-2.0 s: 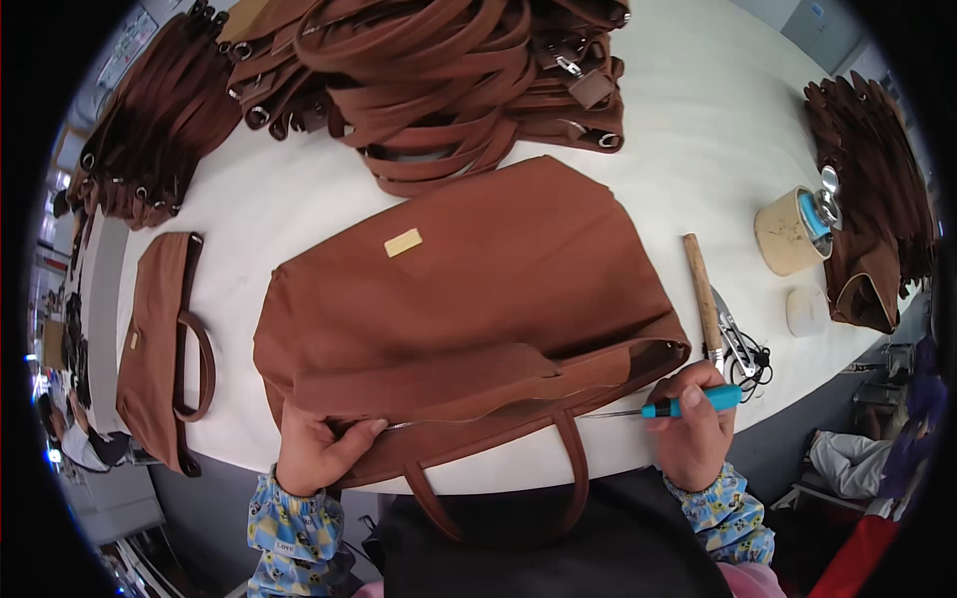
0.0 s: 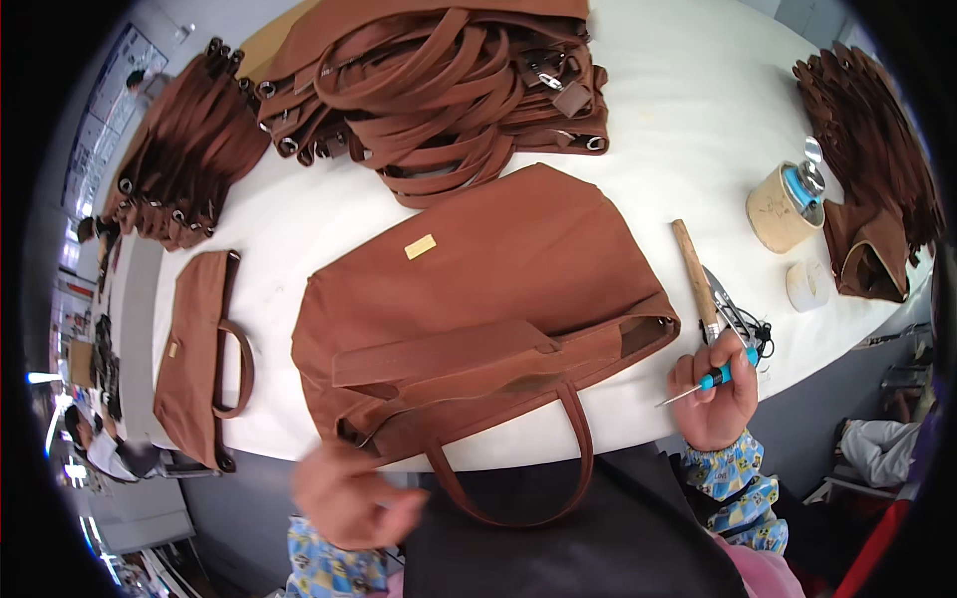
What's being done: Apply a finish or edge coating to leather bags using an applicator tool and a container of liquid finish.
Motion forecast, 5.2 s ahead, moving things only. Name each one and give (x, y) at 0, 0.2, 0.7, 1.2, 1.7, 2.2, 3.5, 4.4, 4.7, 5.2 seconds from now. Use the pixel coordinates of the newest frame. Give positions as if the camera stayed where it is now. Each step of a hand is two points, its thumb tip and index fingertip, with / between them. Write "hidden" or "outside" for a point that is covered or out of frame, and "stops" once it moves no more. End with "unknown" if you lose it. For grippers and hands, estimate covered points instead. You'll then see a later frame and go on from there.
brown leather tote bag with gold label: (481, 317) (496, 320) (504, 315) (507, 313) (500, 310) (498, 312) (465, 340) (307, 340) (180, 357) (179, 364)
blue-handled metal applicator tool: (713, 378) (705, 374) (694, 379) (695, 380) (695, 377) (697, 379) (700, 372) (711, 341) (714, 332) (723, 336)
left hand: (420, 484)/(403, 467) (554, 476)/(557, 400) (535, 472)/(557, 387) (518, 480)/(544, 397) (515, 471)/(556, 388) (529, 467)/(583, 373) (302, 515)/(271, 444) (190, 337)/(194, 343) (150, 420)/(152, 411) (169, 442)/(173, 442)
right hand: (746, 345)/(720, 363) (740, 348)/(716, 360) (723, 355)/(704, 367) (724, 355)/(706, 365) (725, 353)/(707, 362) (726, 355)/(708, 362) (733, 348)/(711, 357) (743, 314)/(719, 286) (744, 317)/(724, 303) (743, 324)/(728, 317)

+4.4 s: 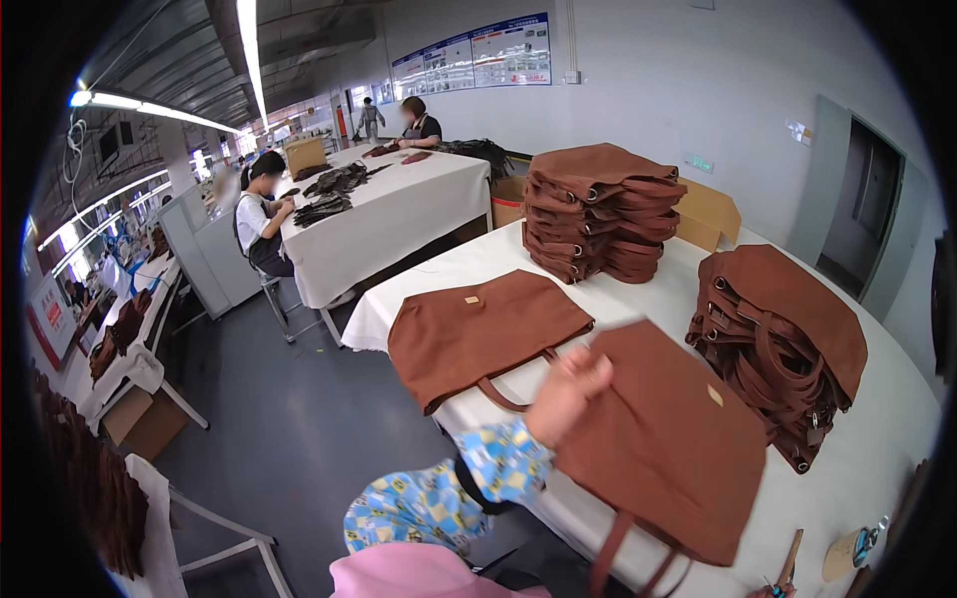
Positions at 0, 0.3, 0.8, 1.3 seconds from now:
brown leather tote bag with gold label: (658, 441) (493, 319) (470, 314) (464, 324)
left hand: (611, 362)/(602, 365) (402, 301)/(402, 297) (377, 322)/(377, 326) (388, 351)/(367, 351)

